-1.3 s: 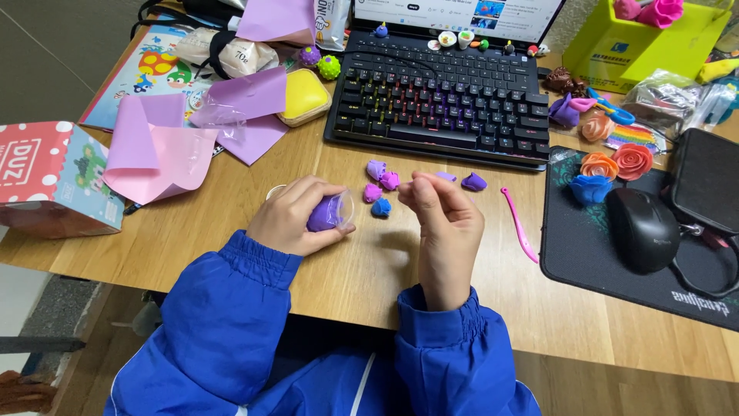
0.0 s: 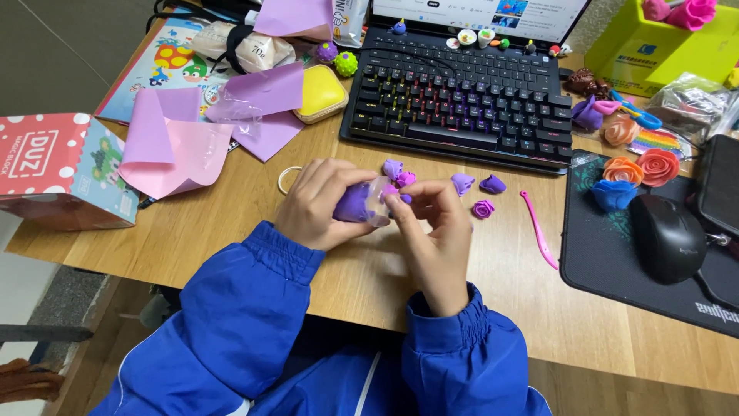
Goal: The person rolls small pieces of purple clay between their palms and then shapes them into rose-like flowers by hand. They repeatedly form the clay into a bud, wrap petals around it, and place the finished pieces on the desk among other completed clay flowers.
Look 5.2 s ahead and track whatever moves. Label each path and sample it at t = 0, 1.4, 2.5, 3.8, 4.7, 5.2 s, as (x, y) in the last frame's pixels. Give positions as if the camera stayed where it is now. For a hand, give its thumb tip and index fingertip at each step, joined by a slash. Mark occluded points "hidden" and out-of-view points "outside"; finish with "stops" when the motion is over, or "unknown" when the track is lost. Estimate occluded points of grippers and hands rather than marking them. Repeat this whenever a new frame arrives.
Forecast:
plastic bag of purple clay: (359, 202) (348, 199) (335, 182) stops
left hand: (386, 219)/(376, 176) (365, 211)/(362, 176) (393, 214)/(387, 172) (425, 173)/(450, 153) (427, 170)/(453, 145) (440, 188)/(472, 161)
right hand: (389, 198)/(404, 191) (376, 210)/(373, 208) (426, 197)/(408, 182) (409, 228)/(423, 214) (535, 258)/(516, 132) (553, 258)/(564, 132)

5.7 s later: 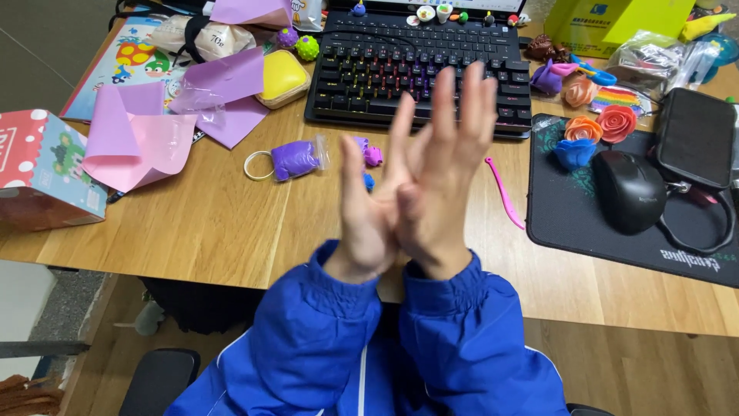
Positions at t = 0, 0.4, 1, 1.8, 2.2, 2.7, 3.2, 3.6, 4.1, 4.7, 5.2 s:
small piece of purple clay: hidden hidden hidden hidden hidden hidden (387, 189) (394, 185) (407, 188) stops
left hand: (359, 146)/(404, 118) (351, 113)/(405, 83) (364, 133)/(422, 119) (322, 96)/(389, 74) (312, 97)/(398, 79) (336, 169)/(358, 90) (376, 128)/(425, 111) (360, 140)/(413, 117) (400, 195)/(408, 172) (396, 190)/(408, 173) (403, 197)/(390, 153)
right hand: (409, 189)/(449, 78) (399, 194)/(424, 92) (394, 207)/(446, 71) (387, 160)/(426, 54) (383, 142)/(414, 34) (354, 145)/(377, 71) (400, 195)/(397, 186) (394, 189)/(398, 179) (410, 190)/(408, 188) (414, 190)/(406, 189) (415, 188)/(414, 185)

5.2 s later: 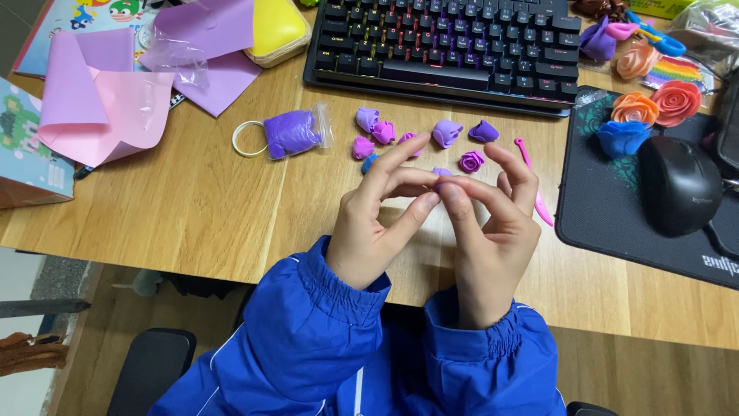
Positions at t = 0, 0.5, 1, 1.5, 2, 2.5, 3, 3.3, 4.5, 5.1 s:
left hand: (432, 198)/(420, 140) (427, 192)/(419, 145) (436, 194)/(421, 145) (419, 187)/(410, 142) (431, 199)/(422, 147) (421, 195)/(416, 145) (429, 196)/(427, 143) (420, 199)/(425, 149) (433, 201)/(440, 149) (441, 188)/(454, 189)
right hand: (447, 186)/(446, 180) (436, 185)/(439, 160) (450, 181)/(445, 175) (434, 188)/(438, 178) (446, 187)/(442, 180) (433, 191)/(435, 177) (446, 186)/(442, 177) (435, 192)/(435, 178) (439, 188)/(440, 167) (456, 183)/(449, 174)

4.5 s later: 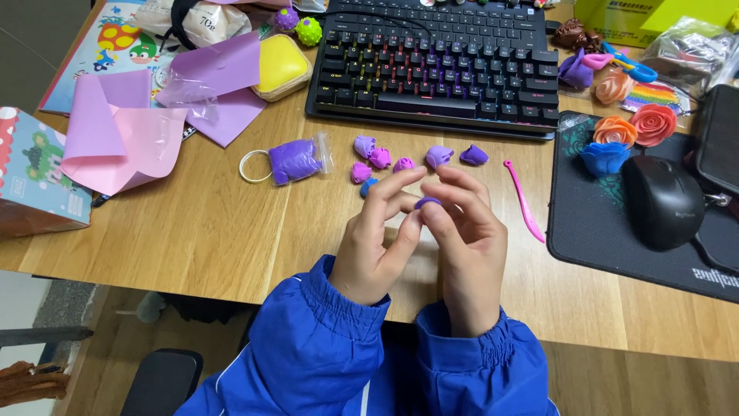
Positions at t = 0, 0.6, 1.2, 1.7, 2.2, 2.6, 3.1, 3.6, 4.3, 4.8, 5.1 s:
small piece of purple clay: (427, 203) (433, 197) (426, 205) (429, 204) (464, 148) (463, 94) (435, 75) (437, 84) (439, 90) (440, 94) (441, 97)
left hand: (419, 216)/(423, 168) (426, 204)/(439, 205) (430, 211)/(439, 226) (421, 212)/(429, 227) (456, 153)/(463, 164) (458, 97)/(455, 109) (425, 82)/(429, 91) (438, 90)/(441, 93) (443, 102)/(443, 107) (437, 104)/(429, 117) (444, 99)/(443, 104)
right hand: (425, 205)/(426, 186) (440, 200)/(435, 191) (434, 204)/(429, 194) (435, 205)/(432, 202) (578, 308)/(575, 275) unknown

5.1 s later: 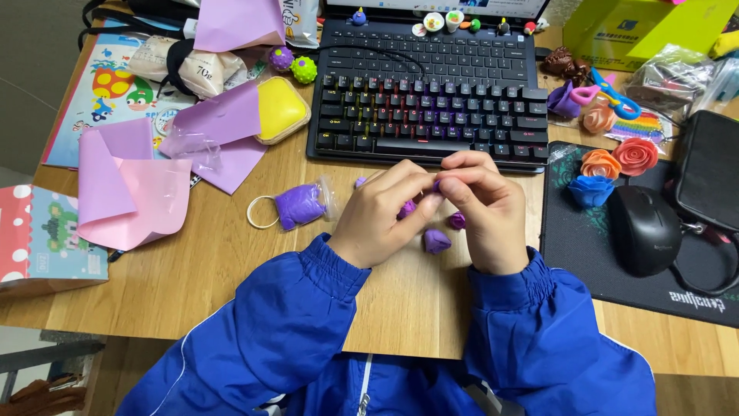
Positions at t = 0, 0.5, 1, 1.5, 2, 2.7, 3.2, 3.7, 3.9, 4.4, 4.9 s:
small piece of purple clay: (438, 184) (439, 186) (441, 188) (437, 182) (438, 186) (436, 185) (435, 190) (442, 188) (441, 190) (559, 162) (562, 176)
left hand: (440, 195)/(440, 193) (436, 200)/(437, 194) (437, 196)/(438, 197) (435, 192)/(437, 198) (440, 198)/(441, 197) (439, 194)/(435, 203) (432, 193)/(425, 212) (438, 188)/(440, 206) (436, 191)/(437, 209) (435, 204)/(450, 191) (464, 203)/(473, 200)
right hand: (443, 181)/(440, 177) (438, 188)/(440, 180) (431, 191)/(436, 168) (438, 186)/(437, 178) (443, 183)/(444, 182) (443, 184)/(441, 180) (443, 186)/(438, 175) (465, 172)/(438, 171) (447, 186)/(436, 172) (565, 159)/(564, 151) (539, 177)/(534, 166)

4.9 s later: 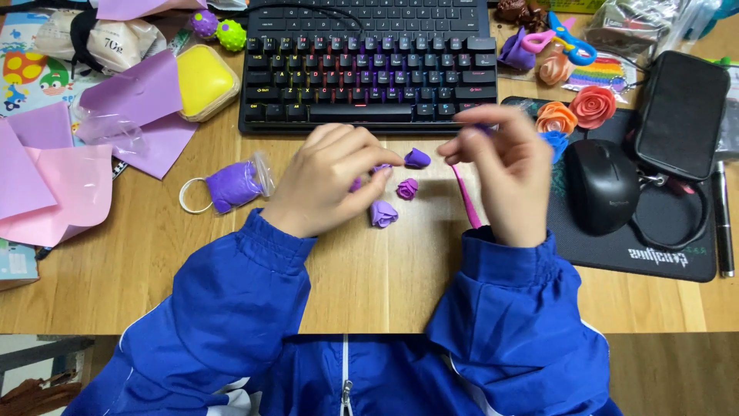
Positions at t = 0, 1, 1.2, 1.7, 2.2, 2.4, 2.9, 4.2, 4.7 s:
small piece of purple clay: (480, 129) (435, 147) (431, 145) (420, 138) (403, 128) (403, 128) (403, 128) (404, 134) (395, 140)
dark purple clay rose: (417, 158) (417, 158) (417, 158) (411, 144) (387, 155) (383, 160) (376, 162) (365, 134) (359, 136)
left hand: (385, 168)/(395, 164) (342, 153)/(350, 146) (344, 154)/(351, 149) (345, 156)/(354, 148) (373, 172)/(377, 138) (372, 168)/(376, 130) (366, 166)/(371, 137) (348, 140)/(366, 125) (343, 143)/(372, 129)
right hand: (465, 133)/(458, 122) (416, 167)/(427, 139) (414, 167)/(422, 143) (410, 154)/(414, 132) (372, 159)/(384, 130) (372, 161)/(382, 133) (373, 163)/(379, 138) (403, 142)/(396, 128) (393, 144)/(399, 135)

